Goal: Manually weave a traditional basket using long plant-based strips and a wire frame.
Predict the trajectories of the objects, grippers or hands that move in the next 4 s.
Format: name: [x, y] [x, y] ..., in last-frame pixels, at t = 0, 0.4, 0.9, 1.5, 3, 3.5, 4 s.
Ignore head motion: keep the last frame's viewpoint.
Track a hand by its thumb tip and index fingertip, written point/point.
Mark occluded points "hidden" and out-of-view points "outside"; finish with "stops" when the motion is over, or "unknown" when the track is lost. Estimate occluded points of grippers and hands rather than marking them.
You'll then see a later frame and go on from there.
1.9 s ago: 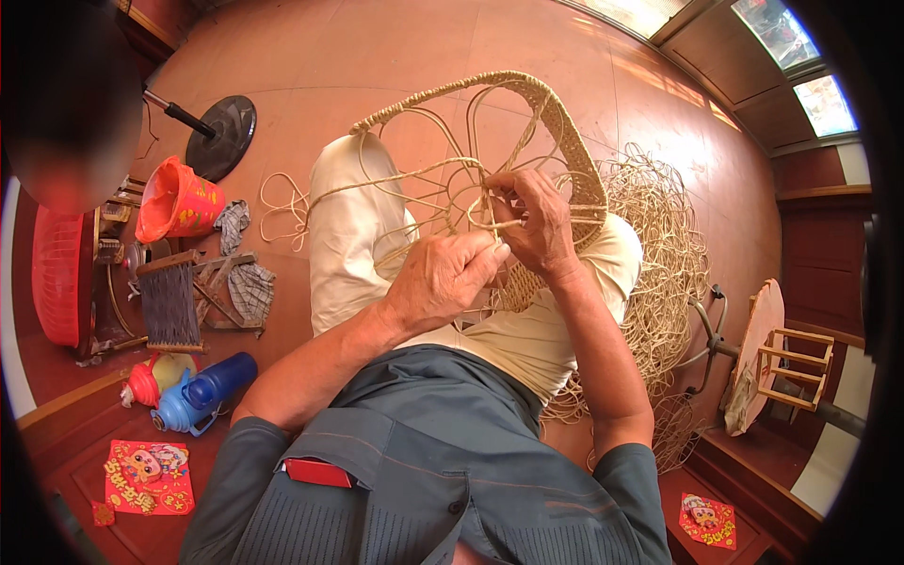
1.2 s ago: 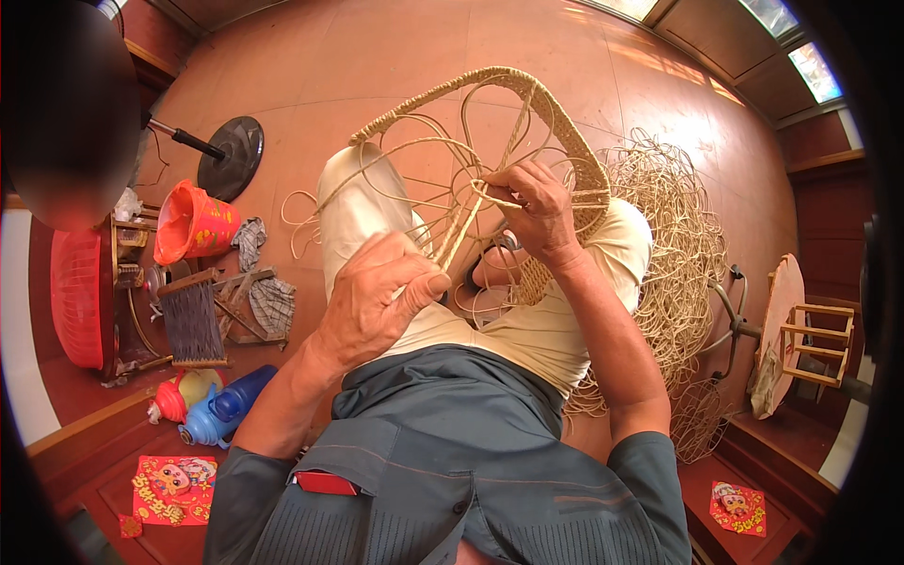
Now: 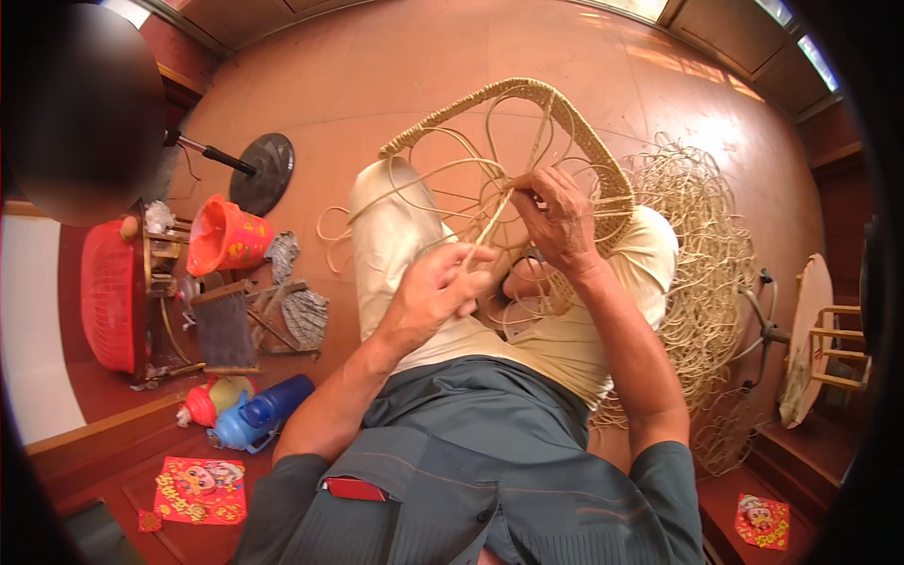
long tan weaving strand: [487, 226] [349, 260] [317, 276] [453, 213] [415, 224] [314, 234] [331, 255]
left hand: [480, 270]/[485, 256] [246, 323]/[244, 319] [159, 351]/[143, 344] [440, 261]/[434, 246] [348, 251]/[346, 245] [139, 279]/[138, 285] [130, 274]/[121, 256]

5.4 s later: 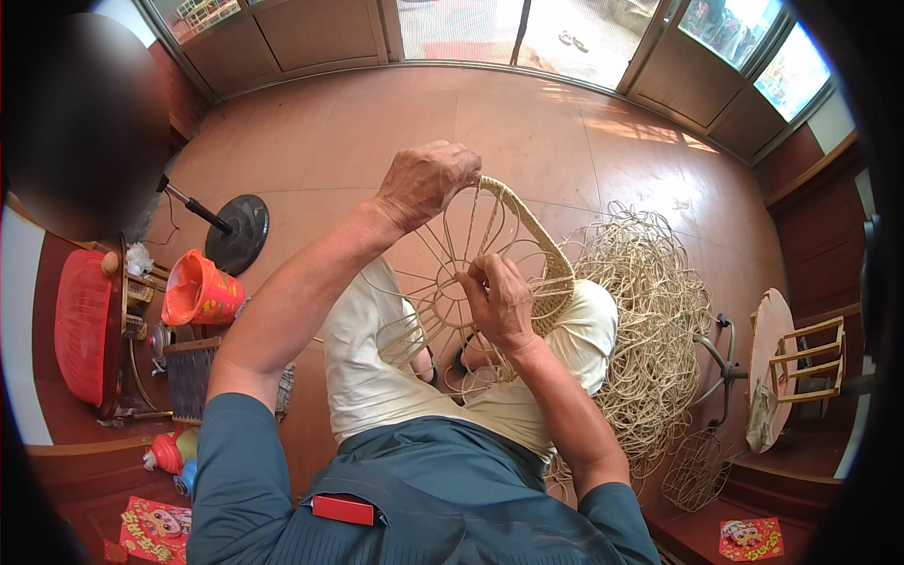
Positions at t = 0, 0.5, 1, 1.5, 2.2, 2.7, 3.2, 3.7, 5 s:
partly woven wire basket frame: [473, 268] [475, 276] [474, 284] [472, 280] [473, 282] [465, 288] [455, 290] [452, 293] [440, 283]
long tan weaving strand: [492, 226] [489, 231] [489, 239] [492, 237] [482, 235] [489, 246] [486, 270] [490, 272] [458, 243]
left hand: [478, 179]/[469, 171] [480, 176]/[470, 170] [485, 183]/[472, 176] [485, 182]/[471, 175] [484, 197]/[470, 190] [476, 238]/[468, 229] [471, 260]/[462, 256] [475, 267]/[461, 262] [466, 308]/[503, 260]
right hand: [462, 276]/[475, 273] [462, 279]/[476, 278] [463, 287]/[477, 285] [530, 260]/[541, 255] [490, 214]/[502, 197] [482, 254]/[505, 242] [486, 301]/[505, 286] [496, 306]/[507, 287] [493, 305]/[497, 286]

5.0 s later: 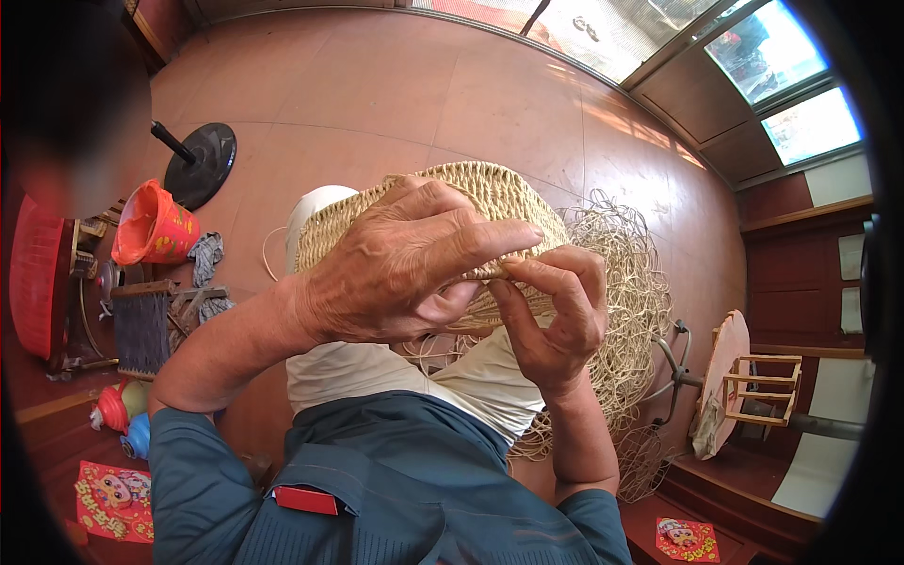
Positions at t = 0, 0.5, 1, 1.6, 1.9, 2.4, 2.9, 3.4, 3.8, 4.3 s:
long tan weaving strand: [473, 205] [435, 185] [443, 190] [445, 180] [449, 163] hidden hidden hidden hidden hidden
left hand: [467, 279]/[533, 236] [479, 271]/[558, 246] [462, 276]/[549, 228] [435, 334]/[459, 311] [429, 295]/[442, 264] [437, 187]/[462, 157] [485, 145]/[484, 142] [496, 160]/[497, 157] [486, 152]/[496, 152] [487, 142]/[504, 135]
right hand: [496, 280]/[511, 261] [495, 274]/[514, 263] [494, 278]/[528, 269] [501, 262]/[509, 233] [502, 235]/[508, 215] [509, 167]/[516, 166] [507, 181]/[514, 173] [507, 179]/[513, 175] [507, 174]/[512, 160] [507, 175]/[513, 168]

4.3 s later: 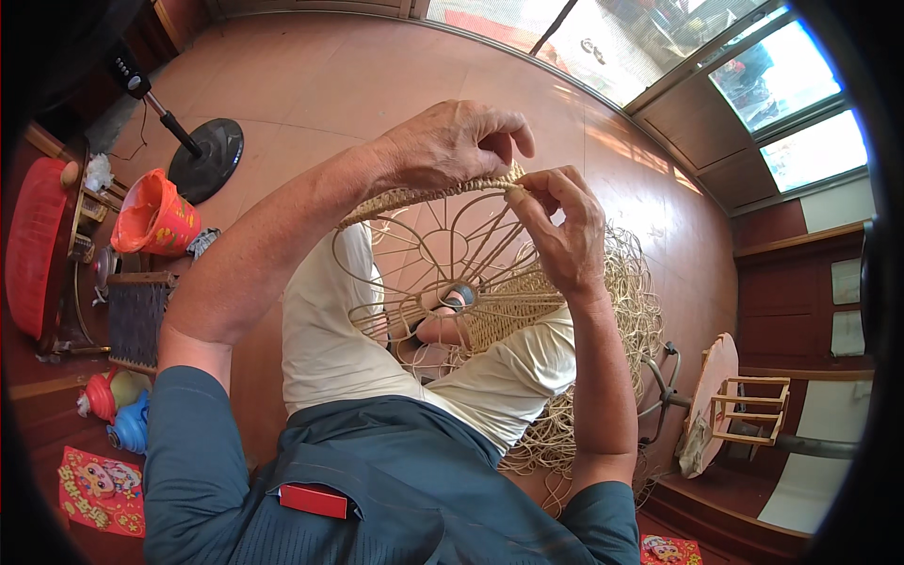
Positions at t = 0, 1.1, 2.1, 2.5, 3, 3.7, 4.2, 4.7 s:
partly woven wire basket frame: [459, 257] [452, 239] [459, 235] [459, 237] [460, 239] stops
long tan weaving strand: hidden [470, 162] [474, 161] [472, 162] [474, 162] [476, 164] [476, 163] [484, 187]
left hand: [501, 161]/[516, 155] [516, 209]/[510, 195] [512, 193]/[518, 196] [503, 202]/[498, 196] [504, 202]/[502, 197] [517, 197]/[518, 197] [512, 206]/[509, 197] [502, 243]/[496, 227]

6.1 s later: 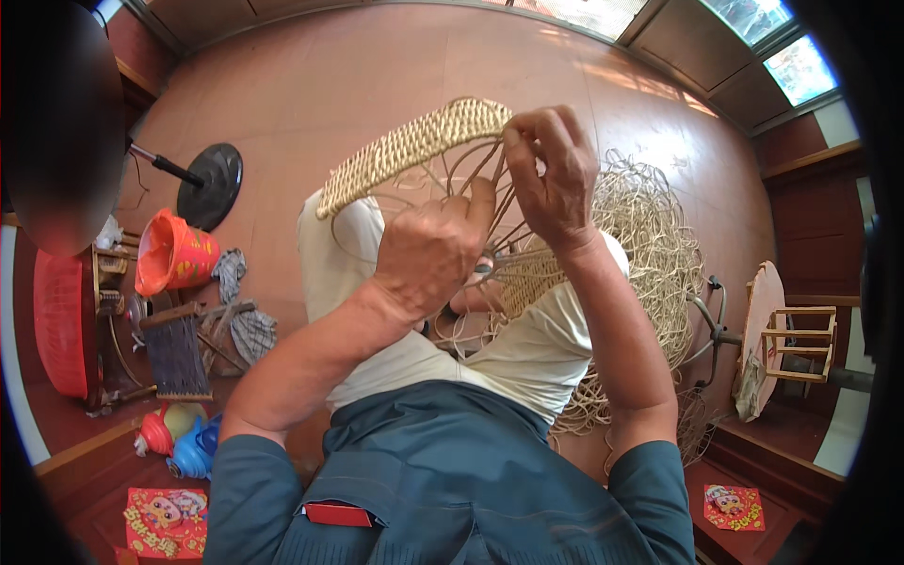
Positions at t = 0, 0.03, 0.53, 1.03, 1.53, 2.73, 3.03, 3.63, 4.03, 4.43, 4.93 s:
long tan weaving strand: [494, 177] [494, 177] [482, 180] [480, 195] [473, 202] [468, 233] [464, 235] [453, 243] [444, 269] [461, 332] [477, 286]
left hand: [468, 218]/[471, 194] [468, 217]/[471, 195] [441, 236]/[460, 211] [444, 247]/[462, 213] [443, 249]/[464, 218] [437, 234]/[452, 226] [438, 238]/[451, 231] [439, 237]/[445, 232] [448, 241]/[456, 229] [463, 297]/[453, 301] [470, 294]/[470, 298]
right hand: [507, 133]/[511, 130] [510, 131]/[514, 130] [531, 180]/[533, 169] [464, 292]/[462, 271] [456, 296]/[452, 248] [470, 269]/[466, 230] [471, 266]/[467, 241] [437, 277]/[426, 255] [447, 281]/[449, 281] [454, 373]/[454, 380] [501, 279]/[499, 254]

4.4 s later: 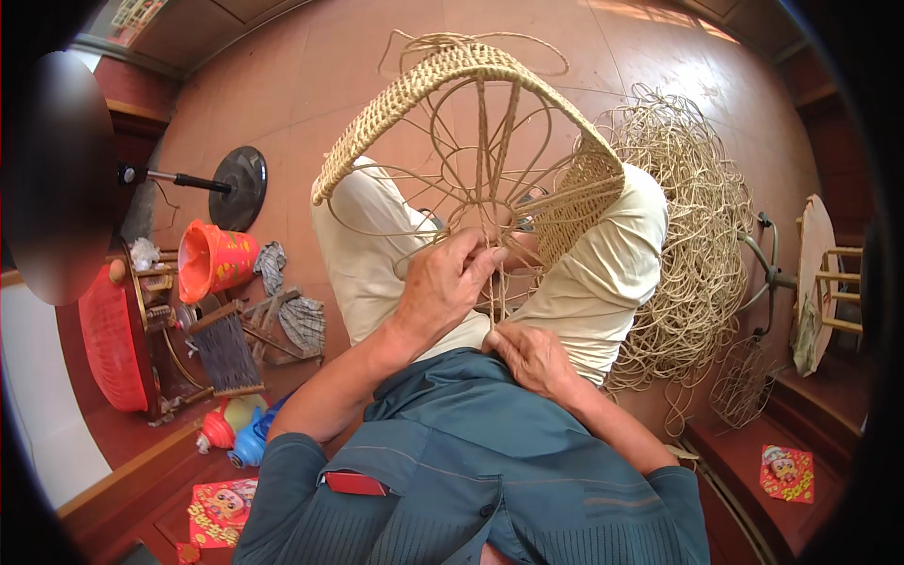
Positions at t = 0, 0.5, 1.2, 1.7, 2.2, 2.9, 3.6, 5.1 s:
long tan weaving strand: [496, 290] [500, 239] [462, 152] [379, 252] [326, 274] [379, 177] [365, 190] [303, 246]
left hand: [492, 252]/[483, 258] [492, 248]/[496, 252] [449, 169]/[465, 186] [331, 359]/[331, 369] [258, 409]/[257, 412] [370, 240]/[360, 216] [388, 262]/[383, 254] [227, 319]/[228, 311]
right hand: [493, 334]/[494, 341] [526, 229]/[515, 200] [483, 139]/[497, 138] [470, 143]/[487, 136] [465, 145]/[478, 135] [470, 136]/[486, 135] [468, 134]/[486, 133] [475, 134]/[492, 135]

